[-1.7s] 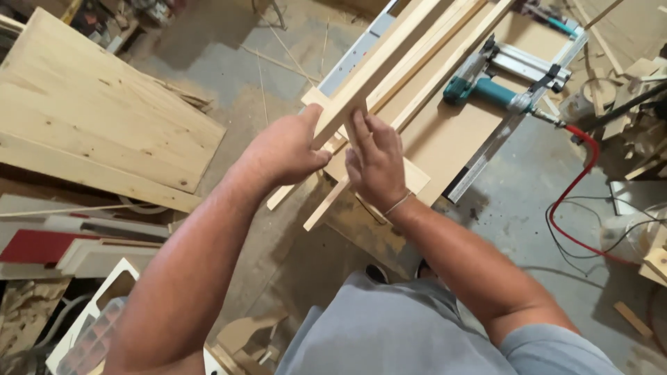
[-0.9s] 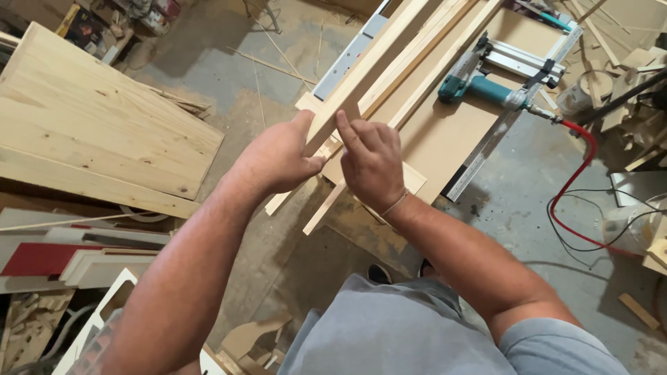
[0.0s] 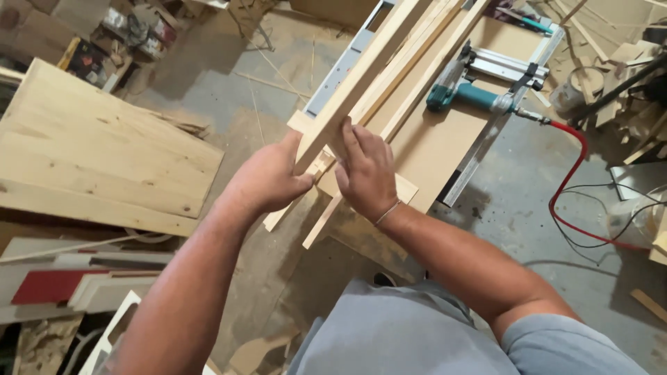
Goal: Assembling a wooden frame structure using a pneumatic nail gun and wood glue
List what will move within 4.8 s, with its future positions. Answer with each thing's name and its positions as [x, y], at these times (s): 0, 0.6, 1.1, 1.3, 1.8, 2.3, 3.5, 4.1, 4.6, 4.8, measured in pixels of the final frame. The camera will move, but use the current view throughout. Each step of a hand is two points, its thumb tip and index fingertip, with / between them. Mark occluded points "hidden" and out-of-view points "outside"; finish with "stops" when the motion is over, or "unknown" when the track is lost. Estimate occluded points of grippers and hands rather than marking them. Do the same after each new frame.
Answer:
wooden frame with cross braces: [375, 60] [392, 24] [395, 24] [397, 20] [399, 26] [348, 24] [335, 32] [374, 38] [398, 32] [399, 31]
left hand: [318, 179]/[302, 149] [314, 175]/[297, 151] [312, 177]/[300, 154] [311, 179]/[300, 155] [323, 160]/[317, 155] [306, 195]/[330, 162] [300, 188]/[343, 166] [309, 168]/[335, 123] [310, 171]/[337, 139] [311, 169]/[335, 136]
right hand: [341, 163]/[345, 122] [345, 169]/[328, 155] [346, 153]/[323, 143] [357, 138]/[336, 127] [377, 126]/[370, 94] [365, 70]/[349, 60] [306, 94]/[305, 127] [336, 170]/[349, 129] [321, 185]/[348, 127] [333, 183]/[341, 131]

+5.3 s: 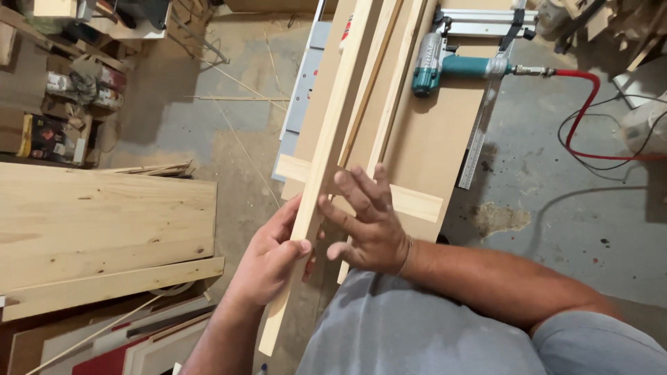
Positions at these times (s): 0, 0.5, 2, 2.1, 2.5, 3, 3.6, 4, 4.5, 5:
wooden frame with cross braces: [351, 63] [345, 91] [357, 44] [358, 45] [375, 6] outside outside outside outside outside
left hand: [306, 246]/[316, 192] [309, 249]/[318, 194] [318, 248]/[294, 268] [317, 253]/[292, 268] unknown
right hand: [329, 266]/[316, 202] [330, 225]/[339, 153] [387, 14]/outside outside outside outside outside outside outside outside

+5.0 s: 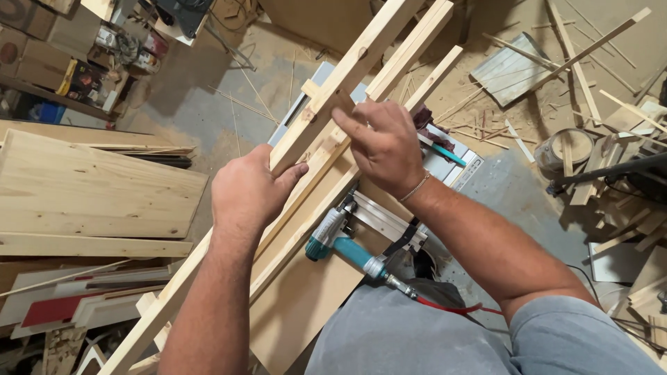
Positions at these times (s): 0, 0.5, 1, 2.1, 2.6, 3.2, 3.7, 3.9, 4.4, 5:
wooden frame with cross braces: [255, 196] [255, 198] [255, 196] [255, 199] [254, 203] [251, 201] [247, 203] stops
right hand: [356, 131]/[335, 115] [352, 140]/[339, 117] [341, 152]/[335, 116] [349, 136]/[348, 95] [350, 132]/[347, 98] [355, 124]/[347, 98] [349, 127]/[339, 98] [348, 126]/[337, 97] [360, 125]/[346, 97] [347, 126]/[339, 93]

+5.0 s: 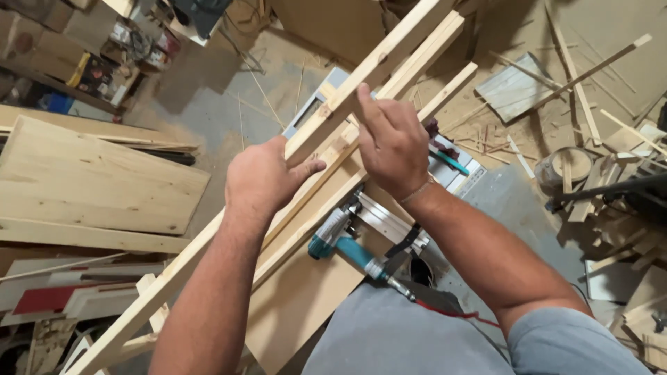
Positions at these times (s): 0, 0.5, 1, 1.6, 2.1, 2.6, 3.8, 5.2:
wooden frame with cross braces: [258, 191] [258, 191] [240, 206] [236, 215] [235, 216] [233, 214] [292, 307] [324, 335]
left hand: [325, 163]/[288, 163] [322, 163]/[287, 161] [319, 164]/[287, 161] [325, 166]/[286, 158] [324, 166]/[287, 160] [325, 166]/[288, 160] [361, 259]/[376, 213] [405, 289]/[412, 239]
right hand: [364, 125]/[359, 93] [363, 121]/[353, 94] [394, 90]/[355, 77] [387, 104]/[351, 97] [382, 102]/[349, 98] [384, 95]/[355, 84] [486, 170]/[465, 153] [466, 209]/[469, 204]

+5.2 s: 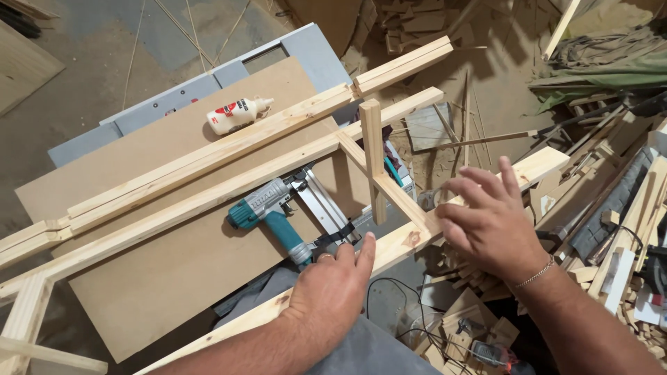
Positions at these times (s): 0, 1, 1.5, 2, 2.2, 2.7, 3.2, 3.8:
wooden frame with cross braces: [240, 321] [235, 323] [231, 325] [229, 323] [227, 322] [225, 323] [226, 293] [237, 168]
left hand: [344, 283]/[368, 234] [342, 282]/[367, 235] [342, 281]/[365, 234] [341, 278]/[365, 232] [339, 278]/[365, 233] [335, 279]/[363, 231] [335, 256]/[354, 210] [351, 91]/[343, 89]
right hand: [442, 222]/[437, 218] [442, 232]/[416, 227] [428, 245]/[411, 219] [430, 247]/[409, 228] [436, 249]/[411, 231] [455, 237]/[430, 222] [447, 206]/[452, 169] [394, 73]/[423, 46]

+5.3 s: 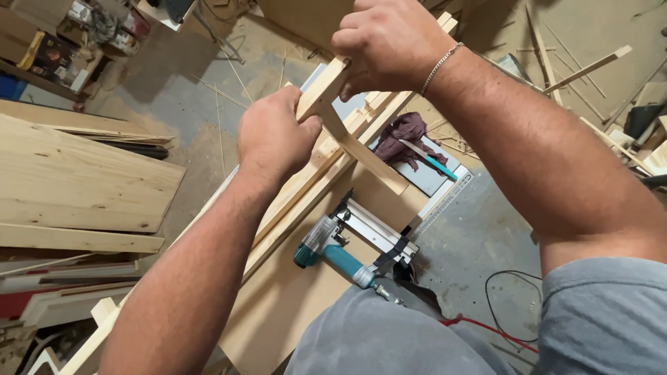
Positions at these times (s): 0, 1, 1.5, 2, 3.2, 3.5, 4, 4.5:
wooden frame with cross braces: [245, 214] [236, 202] [226, 204] [220, 205] [223, 219] [219, 219] [214, 222] [204, 247]
left hand: [308, 119]/[297, 122] [325, 112]/[310, 109] [334, 96]/[323, 104] [320, 99]/[310, 107] [318, 123]/[310, 123] [316, 118]/[307, 122] [321, 125]/[314, 122] [324, 127]/[317, 129]
right hand: [346, 101]/[359, 56] [351, 107]/[362, 65] [348, 106]/[356, 59] [349, 104]/[359, 59] [353, 109]/[367, 63] [350, 108]/[365, 61] [353, 107]/[348, 62] [353, 114]/[357, 71]

